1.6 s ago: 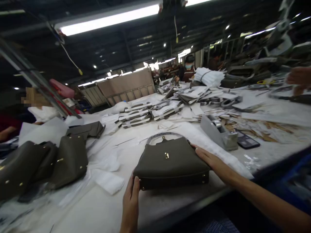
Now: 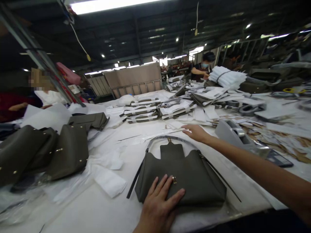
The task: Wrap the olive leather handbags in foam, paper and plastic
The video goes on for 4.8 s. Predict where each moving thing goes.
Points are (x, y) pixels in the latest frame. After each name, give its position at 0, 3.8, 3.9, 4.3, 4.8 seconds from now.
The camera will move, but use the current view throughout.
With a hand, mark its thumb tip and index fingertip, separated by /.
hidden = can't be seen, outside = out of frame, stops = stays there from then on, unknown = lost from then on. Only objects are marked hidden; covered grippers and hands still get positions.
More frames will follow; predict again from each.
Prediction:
olive leather handbag with gold clasp: (179, 177) (166, 169) stops
right hand: (184, 131)/(182, 129) (107, 151)/(113, 151) (107, 153)/(112, 151) (104, 155)/(105, 148) (106, 154)/(110, 151)

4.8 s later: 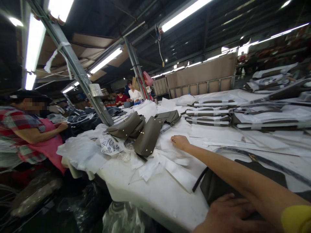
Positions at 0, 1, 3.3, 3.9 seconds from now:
white translucent paper sheet: (174, 138) outside (268, 204) outside
left hand: outside/(275, 227) outside/(285, 230) outside outside
right hand: (171, 143)/(173, 142) outside outside/(287, 209) outside

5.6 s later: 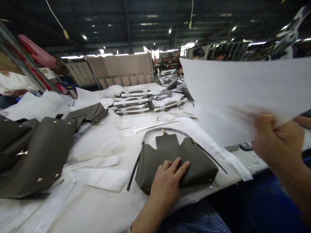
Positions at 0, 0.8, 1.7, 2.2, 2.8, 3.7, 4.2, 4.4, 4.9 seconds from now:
white translucent paper sheet: hidden (173, 150) (172, 164) (174, 163) (177, 163) (176, 163) (176, 161) (176, 160) (170, 151)
left hand: (177, 175)/(189, 162) (177, 176)/(187, 163) (174, 193)/(181, 180) (178, 196)/(185, 185) (172, 174)/(172, 158) (172, 176)/(173, 161) (170, 179)/(172, 161) (169, 178)/(171, 159) (163, 156)/(162, 147)

